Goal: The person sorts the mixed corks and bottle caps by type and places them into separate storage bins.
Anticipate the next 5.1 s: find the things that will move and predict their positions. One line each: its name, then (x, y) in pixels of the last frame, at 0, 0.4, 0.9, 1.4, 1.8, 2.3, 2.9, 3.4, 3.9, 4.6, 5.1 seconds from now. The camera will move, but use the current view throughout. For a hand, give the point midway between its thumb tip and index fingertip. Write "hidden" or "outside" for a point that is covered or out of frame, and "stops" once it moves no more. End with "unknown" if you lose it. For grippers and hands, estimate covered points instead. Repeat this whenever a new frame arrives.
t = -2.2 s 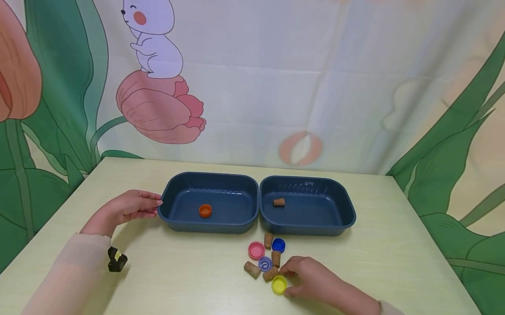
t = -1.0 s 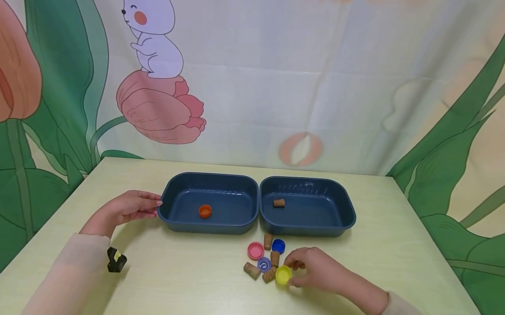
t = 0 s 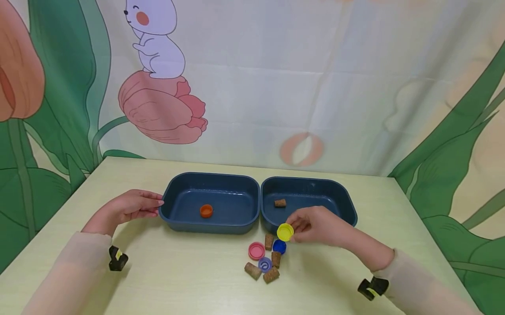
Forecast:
yellow bottle cap: (285, 232) (284, 212) (276, 186) (266, 177) (254, 165) (238, 165) (217, 165) (206, 169) (200, 175) (191, 184) (192, 191)
right hand: (280, 226) (279, 208) (271, 184) (263, 175) (252, 166) (237, 164) (218, 164) (209, 168) (203, 172) (195, 180) (195, 187)

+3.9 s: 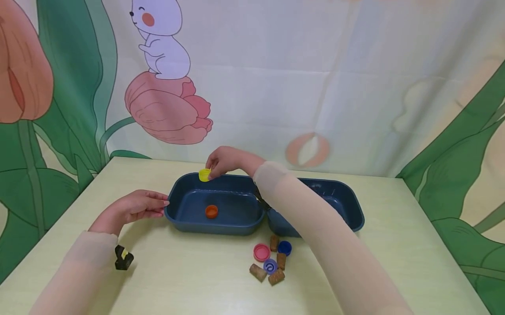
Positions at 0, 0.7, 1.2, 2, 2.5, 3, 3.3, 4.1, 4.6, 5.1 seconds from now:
yellow bottle cap: (205, 175) (196, 184) (197, 191) (200, 198) (201, 200) stops
right hand: (208, 172) (200, 180) (200, 187) (202, 193) (204, 195) (204, 196) (203, 193) (215, 168) (243, 173) (268, 193)

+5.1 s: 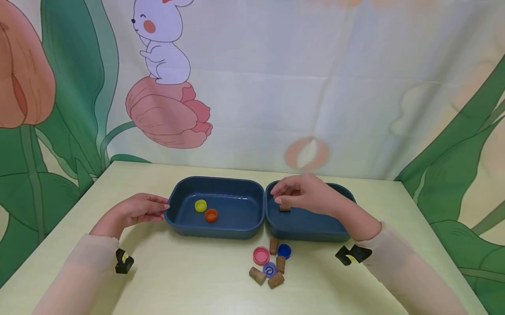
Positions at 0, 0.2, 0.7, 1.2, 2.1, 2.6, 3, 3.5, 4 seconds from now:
right hand: (267, 194) (271, 206) (278, 229) (283, 243) (286, 253) (275, 264) stops

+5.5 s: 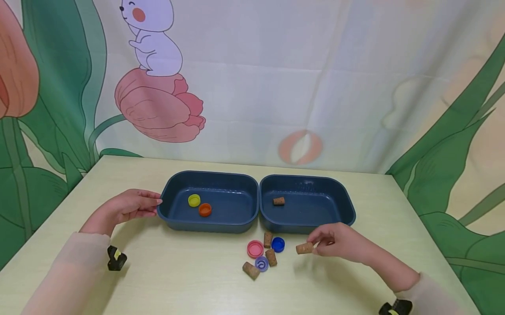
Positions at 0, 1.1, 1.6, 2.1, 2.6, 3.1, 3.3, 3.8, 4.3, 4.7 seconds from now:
brown cork: (305, 249) (315, 217) (314, 202) (314, 189) (311, 180) (309, 178) (307, 177) (303, 182) (298, 189) (295, 193)
right hand: (298, 239) (307, 209) (307, 195) (306, 183) (303, 175) (300, 173) (299, 172) (294, 176) (289, 183) (285, 186)

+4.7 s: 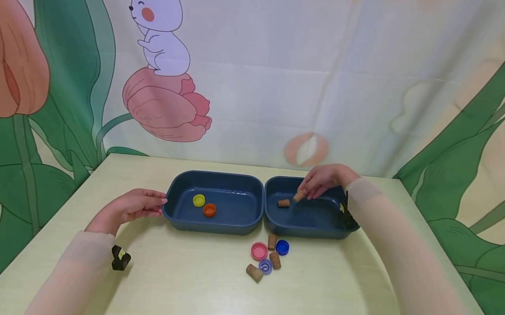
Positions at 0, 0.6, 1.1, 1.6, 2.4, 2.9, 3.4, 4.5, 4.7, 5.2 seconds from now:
brown cork: (300, 195) (297, 203) (297, 207) stops
right hand: (290, 188) (288, 196) (287, 199) (287, 199) (287, 198) (289, 193) (293, 177) (299, 197) (297, 207) (290, 228)

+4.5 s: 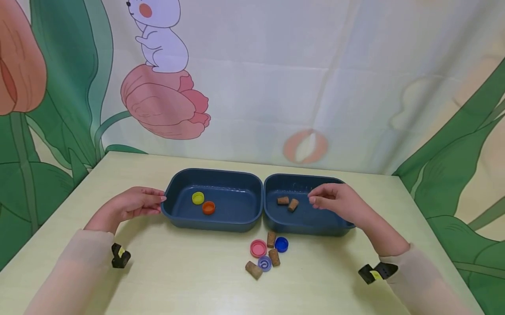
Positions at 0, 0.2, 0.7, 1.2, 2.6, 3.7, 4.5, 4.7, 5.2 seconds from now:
right hand: (298, 194) (296, 204) (289, 226) (284, 232) (276, 235) (274, 236) (277, 234) (275, 234) (265, 233)

